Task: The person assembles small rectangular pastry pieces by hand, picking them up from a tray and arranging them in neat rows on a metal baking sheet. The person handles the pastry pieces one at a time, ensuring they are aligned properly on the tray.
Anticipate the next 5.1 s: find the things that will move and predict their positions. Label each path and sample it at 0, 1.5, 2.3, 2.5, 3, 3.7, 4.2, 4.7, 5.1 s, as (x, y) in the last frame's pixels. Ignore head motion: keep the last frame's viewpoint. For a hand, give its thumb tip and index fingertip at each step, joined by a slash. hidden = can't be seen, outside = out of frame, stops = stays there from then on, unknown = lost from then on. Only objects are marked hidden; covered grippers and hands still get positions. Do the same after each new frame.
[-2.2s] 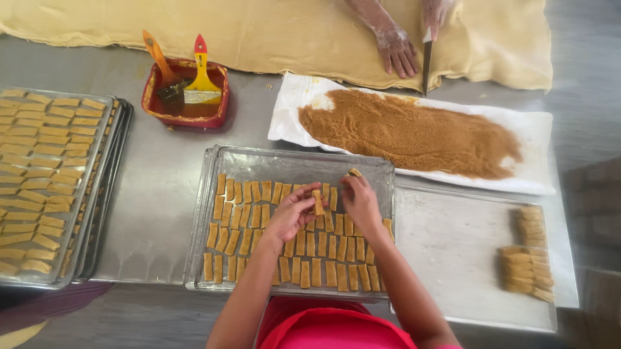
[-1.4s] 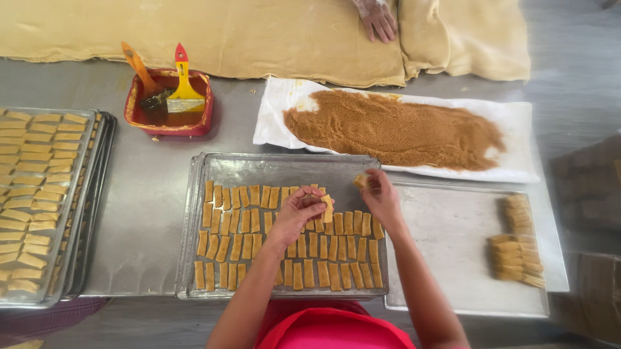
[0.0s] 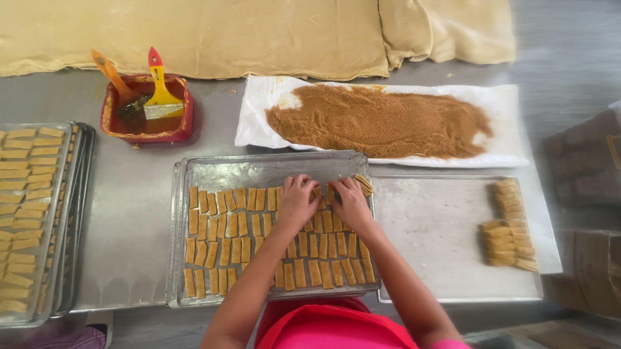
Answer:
small bunch of pastry strips: (318, 193) (325, 216) (324, 213) (324, 205) (331, 201) (335, 202) (339, 205) (294, 205) (193, 182)
left hand: (318, 199)/(317, 186) (322, 213)/(326, 203) (323, 211)/(321, 203) (319, 200)/(316, 193) (331, 195)/(332, 189) (332, 200)/(331, 181) (336, 202)/(334, 194) (289, 201)/(289, 193) (191, 175)/(190, 167)
right hand: (333, 199)/(330, 182) (336, 212)/(335, 204) (333, 208)/(329, 199) (340, 201)/(339, 195) (345, 195)/(343, 184) (349, 195)/(346, 183) (344, 202)/(345, 194) (358, 198)/(355, 191) (366, 203)/(363, 195)

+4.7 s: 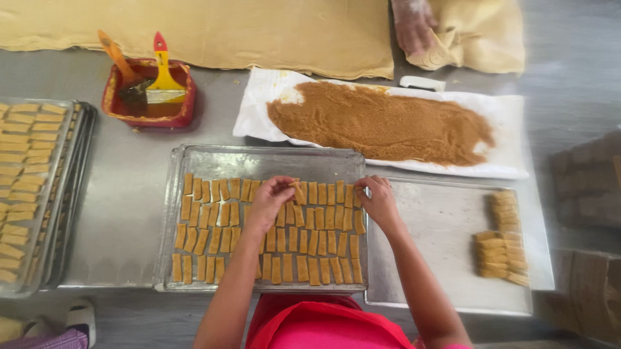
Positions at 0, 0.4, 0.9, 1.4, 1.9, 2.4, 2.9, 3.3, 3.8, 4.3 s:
small bunch of pastry strips: (297, 192) (199, 163) (202, 154) (211, 159) stops
small stack of pastry strips: (493, 271) (493, 271) (493, 271) (493, 271) (493, 271) (532, 262) (518, 296) (466, 303) (333, 274) (193, 216)
left hand: (293, 189)/(293, 181) (198, 156)/(198, 149) (204, 154)/(205, 145) (182, 143)/(178, 133) (233, 195)/(232, 185) (338, 245)/(339, 237) (428, 271)/(431, 259) (400, 260)/(402, 244) (324, 239)/(324, 224) (209, 206)/(205, 195)
right hand: (361, 191)/(358, 183) (369, 196)/(366, 189) (400, 233)/(401, 226) (448, 287)/(452, 281) (488, 250)/(488, 246) (496, 238)/(505, 245) (456, 266)/(456, 248) (419, 266)/(415, 254) (338, 243)/(339, 236) (242, 158)/(243, 151)

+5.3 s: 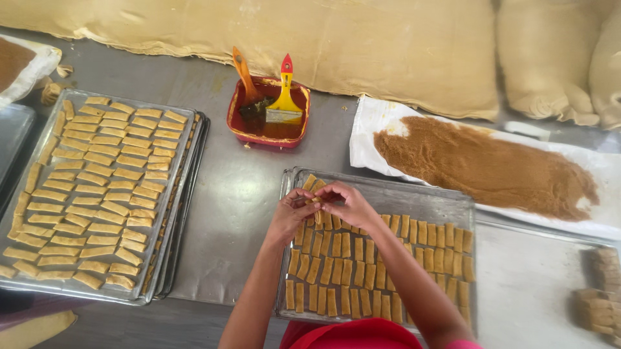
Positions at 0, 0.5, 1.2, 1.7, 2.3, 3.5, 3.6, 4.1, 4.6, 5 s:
small stack of pastry strips: (317, 207) (294, 196) (316, 190) (334, 191) stops
row of stacked pastry strips: (598, 312) (598, 312) (598, 312) (598, 312) (598, 312) (598, 312) (598, 312) (599, 305) (525, 268) (497, 249)
left hand: (317, 205)/(312, 197) (287, 190)/(279, 177) (305, 187)/(297, 168) (331, 191)/(331, 173) (331, 200)/(337, 187) (587, 289)/(580, 273) (587, 289)/(573, 274) (575, 293)/(575, 277) (511, 262)/(506, 251) (492, 248)/(472, 229)
right hand: (321, 208)/(319, 196) (330, 191)/(330, 186) (340, 190)/(340, 184) (341, 197)/(343, 182) (344, 196)/(348, 179) (574, 317)/(568, 309) (577, 315)/(568, 307) (585, 312)/(586, 311) (536, 281)/(535, 274) (516, 260)/(532, 243)

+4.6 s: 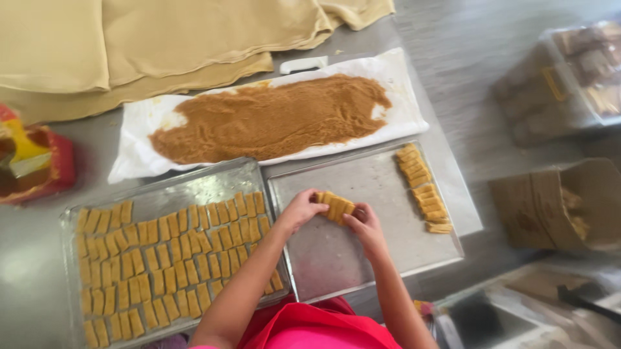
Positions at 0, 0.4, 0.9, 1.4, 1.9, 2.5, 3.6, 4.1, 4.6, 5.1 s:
row of stacked pastry strips: (336, 207) (312, 199) (319, 201) (314, 200) (320, 206) stops
handful of pastry strips: hidden hidden hidden (302, 200) (259, 215) (132, 227) (107, 222) (124, 216) (132, 209) (140, 207)
left hand: (327, 206)/(326, 195) (309, 199)/(292, 188) (310, 206)/(299, 193) (307, 208)/(302, 195) (257, 222)/(256, 202) (131, 231)/(136, 221) (101, 218)/(110, 211) (122, 214)/(126, 202) (130, 212)/(134, 197) (135, 206)/(139, 198)
right hand: (346, 215)/(350, 207) (321, 203)/(326, 182) (323, 201)/(334, 182) (315, 208)/(313, 193) (269, 210)/(261, 198) (138, 223)/(134, 215) (148, 199)/(148, 196) (135, 201)/(134, 197) (132, 211)/(132, 203) (159, 198)/(156, 189)

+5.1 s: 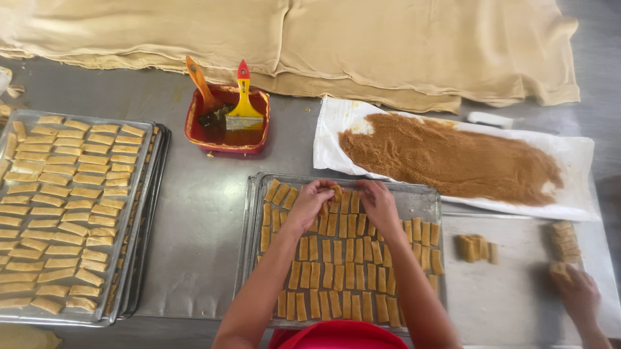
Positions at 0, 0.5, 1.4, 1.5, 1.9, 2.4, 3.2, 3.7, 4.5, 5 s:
handful of pastry strips: (333, 193) (344, 201) (368, 196) (368, 200) (369, 198) (357, 196) (339, 191) (339, 191) (339, 191) hidden
few pastry strips: hidden hidden hidden hidden hidden hidden (487, 235) (455, 219) (395, 197) (401, 198)
left hand: (333, 191)/(336, 184) (344, 194)/(349, 173) (370, 191)/(373, 176) (368, 191)/(375, 180) (373, 206)/(371, 188) (406, 211)/(408, 200) (474, 250)/(473, 233) (450, 219)/(446, 213) (386, 199)/(389, 189) (387, 201)/(384, 190)
right hand: (361, 192)/(358, 183) (366, 201)/(371, 191) (377, 205)/(380, 198) (380, 204)/(383, 197) (386, 201)/(386, 187) (476, 222)/(479, 211) (490, 244)/(488, 226) (463, 233)/(462, 205) (403, 202)/(402, 188) (411, 199)/(408, 189)

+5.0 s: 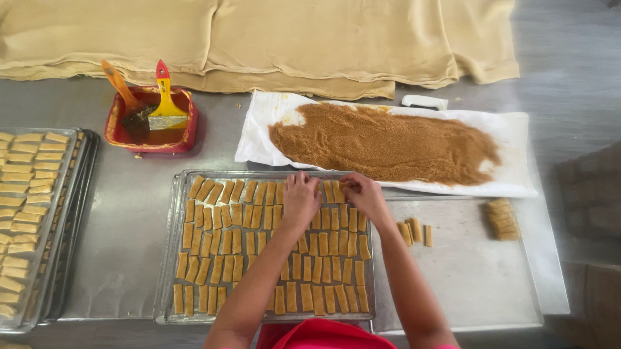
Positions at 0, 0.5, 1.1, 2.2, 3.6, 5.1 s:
metal baking sheet with pastry rows: (272, 245) (272, 245) (272, 245) (272, 245) (272, 245) (275, 225)
pair of pastry strips: hidden hidden (419, 226) (369, 192) (361, 190) (358, 175)
left hand: (321, 195)/(318, 184) (342, 199)/(340, 181) (387, 213)/(391, 204) (366, 186)/(364, 179) (366, 194)/(365, 182) (166, 293)/(165, 286)
right hand: (344, 191)/(341, 182) (366, 186)/(364, 174) (413, 228)/(415, 220) (379, 187)/(377, 178) (418, 201)/(416, 198) (379, 278)/(382, 270)

